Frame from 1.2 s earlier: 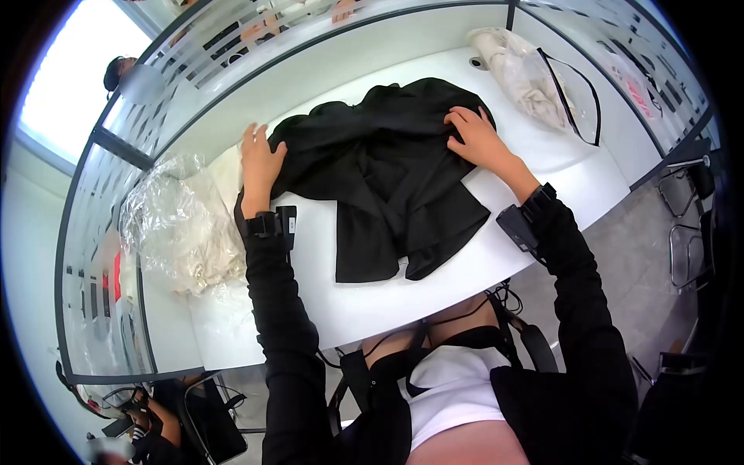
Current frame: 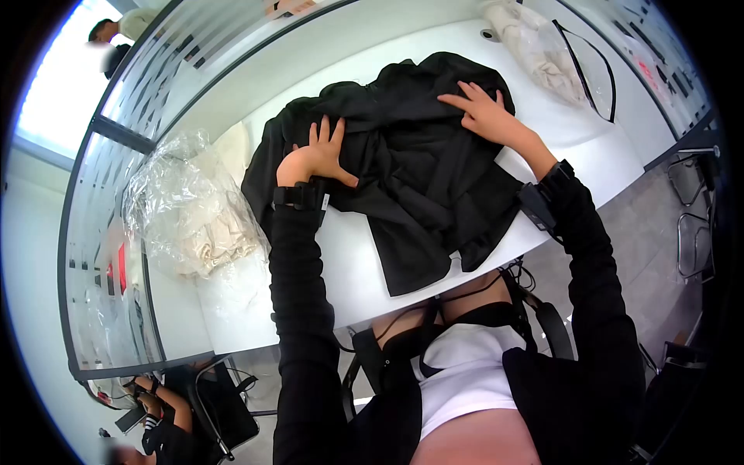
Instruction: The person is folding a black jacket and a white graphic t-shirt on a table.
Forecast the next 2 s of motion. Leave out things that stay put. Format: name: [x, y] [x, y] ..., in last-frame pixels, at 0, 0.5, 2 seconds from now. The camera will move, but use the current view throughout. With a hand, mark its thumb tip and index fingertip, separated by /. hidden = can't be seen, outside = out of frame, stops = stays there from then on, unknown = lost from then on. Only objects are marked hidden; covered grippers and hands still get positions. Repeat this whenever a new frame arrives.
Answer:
black jacket: [393, 157] [393, 140] [401, 121]
left hand: [352, 189]/[340, 122] [349, 164]/[332, 103] [386, 188]/[416, 166]
right hand: [466, 120]/[443, 95] [463, 115]/[433, 80] [467, 173]/[442, 161]

